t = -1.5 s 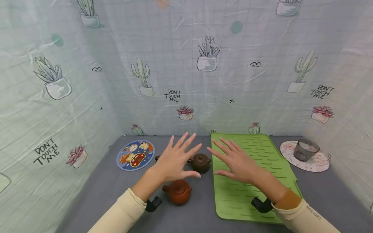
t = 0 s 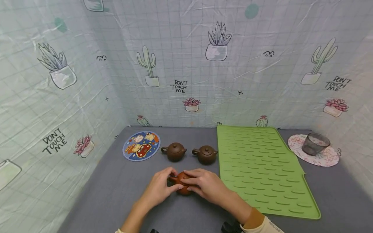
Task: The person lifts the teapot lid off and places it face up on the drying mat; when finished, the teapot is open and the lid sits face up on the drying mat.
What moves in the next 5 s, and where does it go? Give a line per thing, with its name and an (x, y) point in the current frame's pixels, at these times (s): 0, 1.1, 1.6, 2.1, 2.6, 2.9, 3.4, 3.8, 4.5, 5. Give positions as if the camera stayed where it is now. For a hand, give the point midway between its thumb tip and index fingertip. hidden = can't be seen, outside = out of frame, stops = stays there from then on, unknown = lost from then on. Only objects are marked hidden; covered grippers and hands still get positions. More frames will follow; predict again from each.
red-orange clay teapot lid: (184, 177) (184, 178) (194, 167) (221, 169) (236, 181) (233, 186) stops
right hand: (182, 186) (183, 184) (195, 172) (221, 171) (234, 183) (232, 189) (233, 189) (232, 190) stops

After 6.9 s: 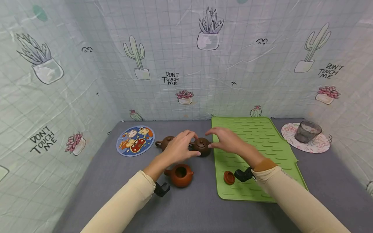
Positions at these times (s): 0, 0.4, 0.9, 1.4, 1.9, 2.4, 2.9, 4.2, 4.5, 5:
dark brown clay teapot lid: (202, 142) (202, 142) (201, 141) (200, 141) (200, 142) (201, 142) (208, 139) (223, 149) stops
right hand: (206, 142) (200, 146) (200, 147) (200, 148) (200, 148) (200, 147) (205, 143) (223, 150) (222, 154) (223, 153)

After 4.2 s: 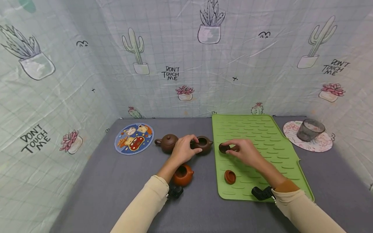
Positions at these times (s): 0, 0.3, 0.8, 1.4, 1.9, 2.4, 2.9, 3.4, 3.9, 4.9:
left hand: (199, 147) (199, 147) (199, 147) (200, 147) (200, 147) (199, 147) (200, 147) (200, 147) (198, 144) (171, 139)
right hand: (224, 149) (223, 153) (223, 152) (223, 150) (223, 151) (223, 152) (224, 152) (223, 147) (212, 148) (191, 141)

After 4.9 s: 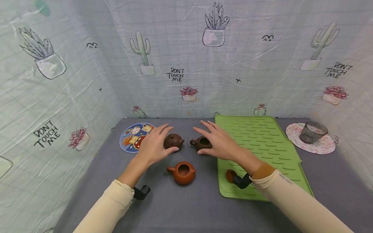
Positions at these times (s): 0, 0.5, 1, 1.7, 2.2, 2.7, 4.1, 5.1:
dark brown clay teapot lid: (173, 138) (173, 138) (173, 138) (172, 138) (172, 138) (174, 138) (205, 120) (224, 121)
left hand: (174, 138) (163, 138) (165, 144) (167, 144) stops
right hand: (194, 140) (182, 138) (175, 145) (172, 144) (172, 144) (172, 143) (206, 119) (225, 122)

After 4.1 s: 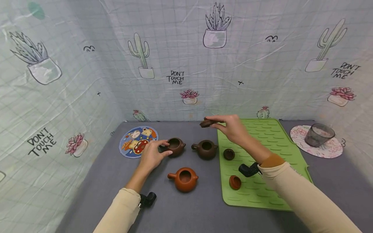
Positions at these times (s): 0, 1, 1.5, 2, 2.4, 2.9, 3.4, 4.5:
dark brown clay teapot lid: (206, 124) (226, 124) (227, 129) (225, 136) stops
right hand: (207, 123) (227, 126) (228, 132) (227, 139) (227, 141) (228, 139) stops

